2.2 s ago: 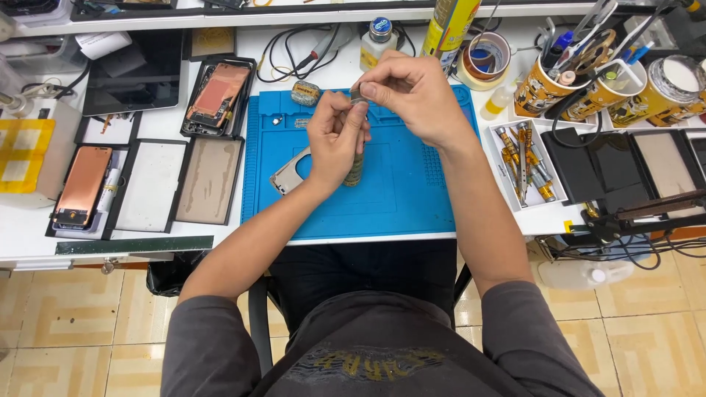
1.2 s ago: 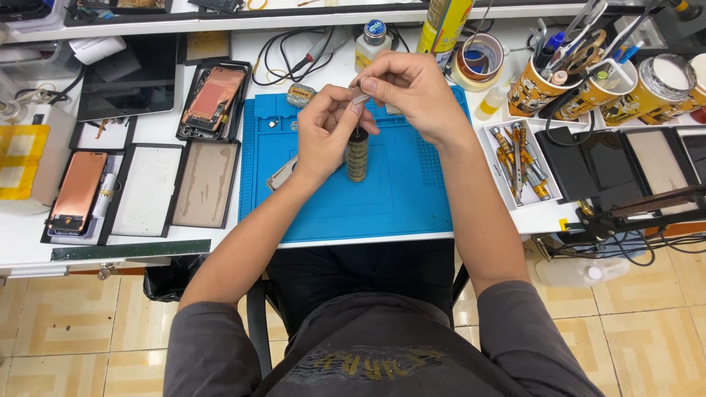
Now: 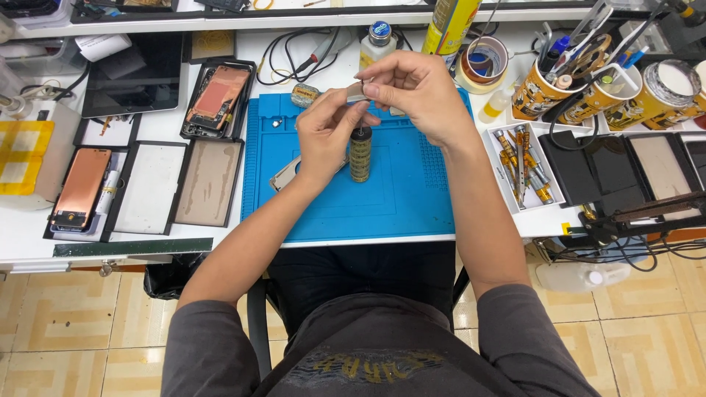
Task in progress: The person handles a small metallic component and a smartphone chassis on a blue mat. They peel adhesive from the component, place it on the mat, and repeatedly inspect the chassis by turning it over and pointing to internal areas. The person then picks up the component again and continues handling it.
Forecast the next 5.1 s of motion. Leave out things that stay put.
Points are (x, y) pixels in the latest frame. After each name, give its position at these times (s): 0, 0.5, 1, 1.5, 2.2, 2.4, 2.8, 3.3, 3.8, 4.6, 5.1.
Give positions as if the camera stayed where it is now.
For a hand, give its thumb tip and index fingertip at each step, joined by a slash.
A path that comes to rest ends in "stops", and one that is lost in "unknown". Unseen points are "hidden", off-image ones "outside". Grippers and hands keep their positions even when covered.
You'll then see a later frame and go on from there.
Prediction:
yellow and black cylindrical rotary tool with thin metal tip: (361, 154) (354, 162) (348, 165) (350, 166) (348, 168) stops
left hand: (365, 106)/(366, 90) (354, 100)/(364, 100) (357, 103)/(360, 89) (360, 102)/(360, 74) (360, 107)/(361, 77) (360, 106)/(362, 80) (360, 105)/(360, 78) (354, 104)/(359, 87) (353, 105)/(359, 96) (356, 103)/(362, 87) (353, 103)/(359, 100)
right hand: (364, 90)/(360, 76) (355, 87)/(346, 72) (356, 86)/(353, 68) (357, 91)/(351, 59) (359, 91)/(353, 58) (358, 92)/(352, 57) (357, 91)/(351, 58) (354, 89)/(349, 63) (352, 88)/(349, 64) (355, 89)/(351, 54) (354, 87)/(349, 62)

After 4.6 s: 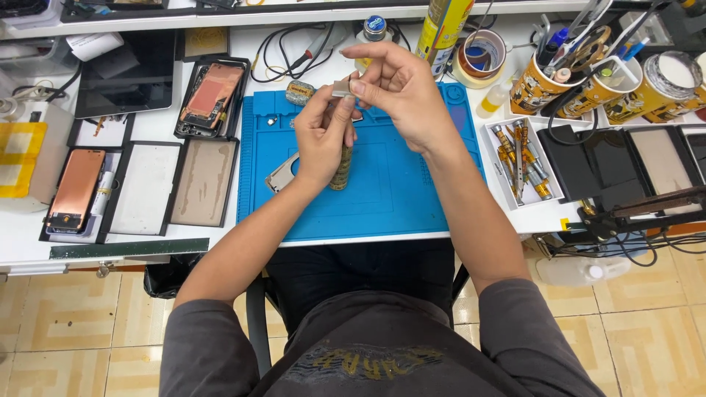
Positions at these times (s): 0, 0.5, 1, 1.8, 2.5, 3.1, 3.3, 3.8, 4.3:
small metal razor blade: (342, 88) (339, 87) (349, 93) (344, 90) (339, 88) (347, 89) (357, 78) (419, 138) (429, 142)
yellow and black cylindrical rotary tool with thin metal tip: (342, 167) (342, 169) (343, 168) (340, 168) (340, 172) (343, 171) (344, 169) (340, 170) (361, 157)
left hand: (351, 100)/(356, 84) (347, 100)/(353, 96) (357, 104)/(361, 80) (353, 101)/(359, 90) (349, 101)/(355, 99) (356, 102)/(359, 75) (356, 99)/(356, 76) (358, 103)/(364, 99) (350, 96)/(354, 94)
right hand: (349, 85)/(344, 50) (347, 83)/(342, 58) (356, 91)/(348, 51) (351, 86)/(347, 53) (347, 84)/(344, 58) (354, 85)/(347, 51) (364, 75)/(357, 44) (423, 133)/(420, 129) outside/(429, 396)

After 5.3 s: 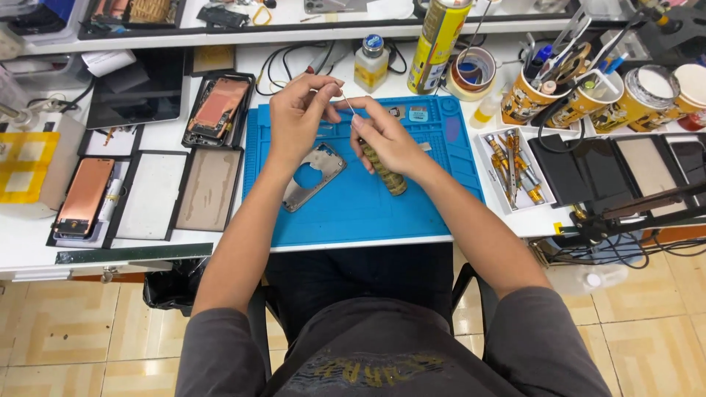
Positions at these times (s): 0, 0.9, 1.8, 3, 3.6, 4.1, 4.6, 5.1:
yellow and black cylindrical rotary tool with thin metal tip: (383, 168) (388, 184) (390, 183) (386, 178) (386, 179) (387, 181) (392, 167) (400, 181)
left hand: (334, 84)/(341, 83) (346, 101)/(352, 83) (347, 100)/(347, 97) (353, 92)/(360, 90) (350, 99)/(351, 99) (342, 100)/(336, 111) (338, 101)/(333, 110) (348, 100)/(350, 101)
right hand: (356, 116)/(336, 104) (362, 114)/(346, 108) (357, 119)/(346, 100) (359, 116)/(354, 107) (358, 116)/(352, 105) (352, 122)/(349, 119) (355, 121)/(350, 117) (361, 118)/(356, 111)

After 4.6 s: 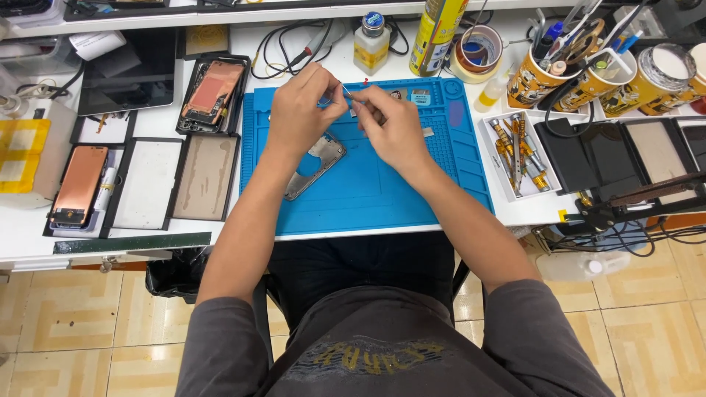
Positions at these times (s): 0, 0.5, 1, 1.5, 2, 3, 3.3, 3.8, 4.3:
yellow and black cylindrical rotary tool with thin metal tip: (393, 154) (401, 169) (391, 168) (382, 174) (382, 178) (378, 164) (375, 165) (361, 144) (341, 131)
left hand: (336, 85)/(331, 95) (346, 84)/(349, 84) (353, 90)/(355, 77) (352, 84)/(355, 86) (348, 88)/(340, 97) (193, 63)/(219, 12) (354, 95)/(355, 92) (330, 78)/(332, 76) (310, 68)/(312, 67)
right hand: (354, 106)/(349, 102) (360, 102)/(355, 95) (355, 104)/(354, 106) (357, 100)/(357, 103) (353, 103)/(355, 108) (360, 102)/(357, 102) (353, 109)/(352, 107) (415, 144)/(416, 129) (395, 134)/(396, 131)

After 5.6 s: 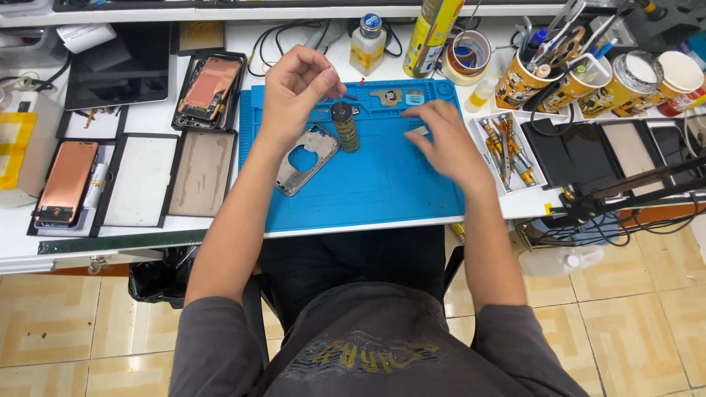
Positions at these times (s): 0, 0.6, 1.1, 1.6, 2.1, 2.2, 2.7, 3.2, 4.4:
small metal razor blade: (417, 132) (416, 134) (412, 56) (387, 65) (372, 69) (372, 68) (362, 67) stops
yellow and black cylindrical rotary tool with thin metal tip: (345, 128) (351, 134) (356, 126) (363, 130) (364, 128) (363, 129) (361, 132) (362, 142) (359, 140)
left hand: (335, 73)/(329, 71) (344, 81)/(340, 78) (364, 55)/(361, 50) (379, 79)/(378, 67) (380, 81)/(379, 62) (375, 79)/(377, 64) (366, 78)/(360, 79) (366, 80)/(361, 86) (376, 81)/(354, 67)
right hand: (408, 135)/(404, 115) (419, 137)/(422, 128) (406, 51)/(405, 47) (388, 52)/(380, 41) (375, 66)/(370, 54) (375, 65)/(370, 54) (368, 62)/(360, 56) (368, 63)/(362, 56) (370, 68)/(367, 60)

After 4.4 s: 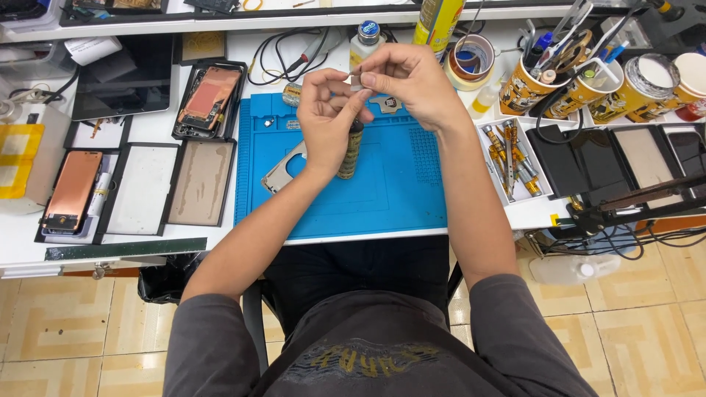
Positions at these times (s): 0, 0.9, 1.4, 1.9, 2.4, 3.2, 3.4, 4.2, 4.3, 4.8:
left hand: (366, 92)/(344, 78) (359, 94)/(353, 94) (373, 95)/(360, 80) (361, 88)/(356, 88) (358, 90)/(354, 90) (365, 89)/(353, 82) stops

